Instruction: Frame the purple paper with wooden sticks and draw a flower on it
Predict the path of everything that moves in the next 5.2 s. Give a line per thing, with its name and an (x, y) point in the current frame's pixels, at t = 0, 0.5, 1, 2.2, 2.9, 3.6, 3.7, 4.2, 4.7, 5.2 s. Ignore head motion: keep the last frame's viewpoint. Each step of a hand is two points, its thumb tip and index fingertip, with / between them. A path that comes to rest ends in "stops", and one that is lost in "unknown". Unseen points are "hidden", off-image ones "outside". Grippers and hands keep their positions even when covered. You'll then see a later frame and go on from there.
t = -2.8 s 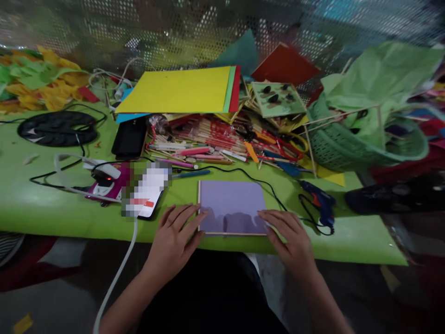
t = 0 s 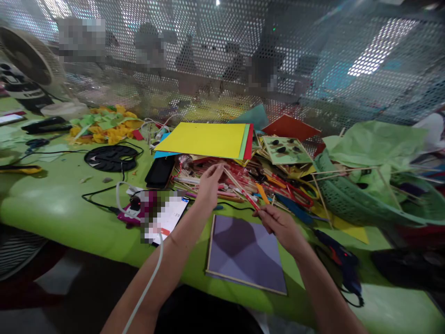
wooden stick: (238, 185) (234, 183) (248, 195) (297, 192) (269, 201) (240, 218) (239, 219) (236, 219) (235, 219) (248, 220)
wooden stick: (236, 186) (232, 186) (246, 195) (249, 193) hidden hidden hidden hidden hidden hidden
left hand: (226, 164)/(226, 168) (210, 157)/(213, 162) (230, 167)/(229, 171) (246, 185)/(250, 184) (238, 200)/(242, 203) (219, 203)/(222, 206) (217, 204)/(220, 208) (217, 209)/(219, 212) (219, 214)/(222, 217) (219, 212)/(220, 216)

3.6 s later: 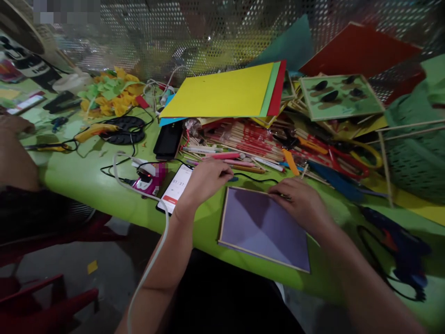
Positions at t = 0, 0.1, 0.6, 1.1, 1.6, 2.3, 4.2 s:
wooden stick: (256, 191) (254, 191) (251, 191) (250, 191) (266, 192) (265, 193) (255, 140)
left hand: (230, 174)/(234, 178) (229, 175)/(232, 179) (228, 181)/(231, 184) (231, 186)/(235, 189) (231, 184)/(233, 188) (231, 184)/(232, 188) (234, 163)/(237, 156)
right hand: (270, 192)/(267, 196) (269, 192)/(265, 196) (265, 193)/(261, 195) (263, 194)/(259, 196) (316, 185)/(313, 186) (308, 198)/(303, 197) unknown

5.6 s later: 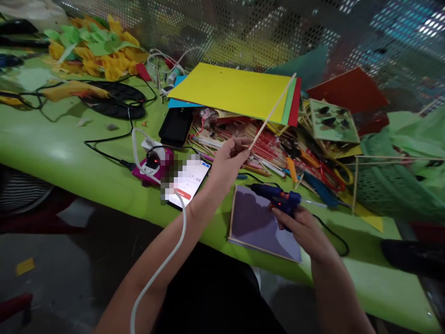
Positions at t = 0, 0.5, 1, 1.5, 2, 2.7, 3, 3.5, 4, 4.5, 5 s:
blue hot glue gun: (280, 198) (270, 196) (269, 196) (269, 195) (271, 197) (269, 196) (273, 198) (273, 198) (269, 197) (268, 197) (278, 199)
wooden stick: (271, 113) (273, 111) (272, 110) (272, 110) (270, 110) (267, 141) (258, 145) stops
left hand: (249, 150)/(251, 144) (249, 151)/(252, 143) (248, 150)/(251, 143) (248, 151)/(251, 143) (248, 151)/(251, 143) (236, 160)/(245, 156) (229, 159)/(237, 159) (233, 193)/(236, 192) (237, 213)/(242, 208) stops
right hand: (272, 208)/(269, 210) (265, 208)/(268, 217) (264, 208)/(270, 219) (263, 208)/(269, 218) (266, 209)/(273, 222) (263, 208)/(269, 220) (266, 209)/(274, 221) (266, 208)/(271, 219) (263, 208)/(262, 214) (263, 208)/(265, 218) (270, 210)/(268, 214)

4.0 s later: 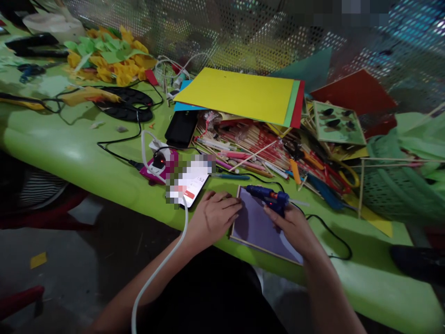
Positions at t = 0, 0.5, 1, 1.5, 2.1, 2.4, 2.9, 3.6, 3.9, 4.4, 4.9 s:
blue hot glue gun: (270, 198) (270, 197) (279, 200) (277, 199) (277, 199) (279, 199) stops
right hand: (265, 208)/(264, 215) (265, 208)/(267, 218) (271, 210)/(270, 215) (270, 210)/(268, 215) (269, 210)/(270, 217) (271, 210)/(268, 213) (276, 211)/(274, 215) stops

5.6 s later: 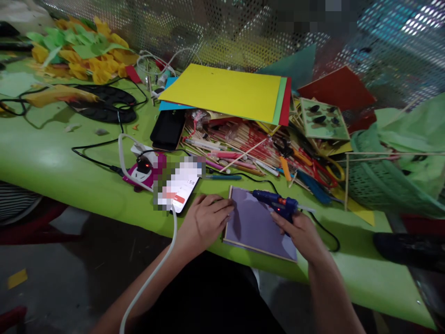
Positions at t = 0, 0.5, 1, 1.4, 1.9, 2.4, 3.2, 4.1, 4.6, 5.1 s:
blue hot glue gun: (278, 201) (283, 203) (284, 204) (287, 204) (287, 204) (297, 208) (290, 206) (294, 207) (301, 209) (295, 208)
right hand: (271, 213)/(272, 220) (275, 214)/(279, 224) (276, 214)/(281, 227) (279, 216)/(280, 224) (280, 216)/(281, 225) (288, 219)/(285, 224) (283, 216)/(286, 227) (285, 217)/(288, 227) (292, 219)/(294, 231) (288, 218)/(288, 227)

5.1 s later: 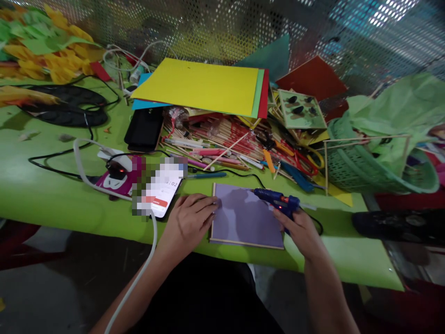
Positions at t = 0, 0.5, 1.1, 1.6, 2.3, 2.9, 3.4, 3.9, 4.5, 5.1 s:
blue hot glue gun: (280, 199) (278, 199) (284, 201) (290, 203) (279, 201) (284, 202) (292, 203) (285, 201) (285, 202) (291, 203)
left hand: (212, 213)/(220, 207) (212, 213)/(220, 207) (212, 213)/(218, 208) (217, 214)/(223, 207) (246, 230)/(245, 214) (245, 229)/(245, 213) (249, 231)/(249, 213) (256, 233)/(257, 214) stops
right hand: (273, 210)/(274, 218) (272, 209)/(276, 219) (277, 211)/(280, 222) (283, 213)/(288, 227) (273, 211)/(272, 218) (276, 210)/(275, 217) (283, 212)/(286, 222) (278, 211)/(282, 223) (277, 210)/(284, 224) (285, 213)/(291, 228)

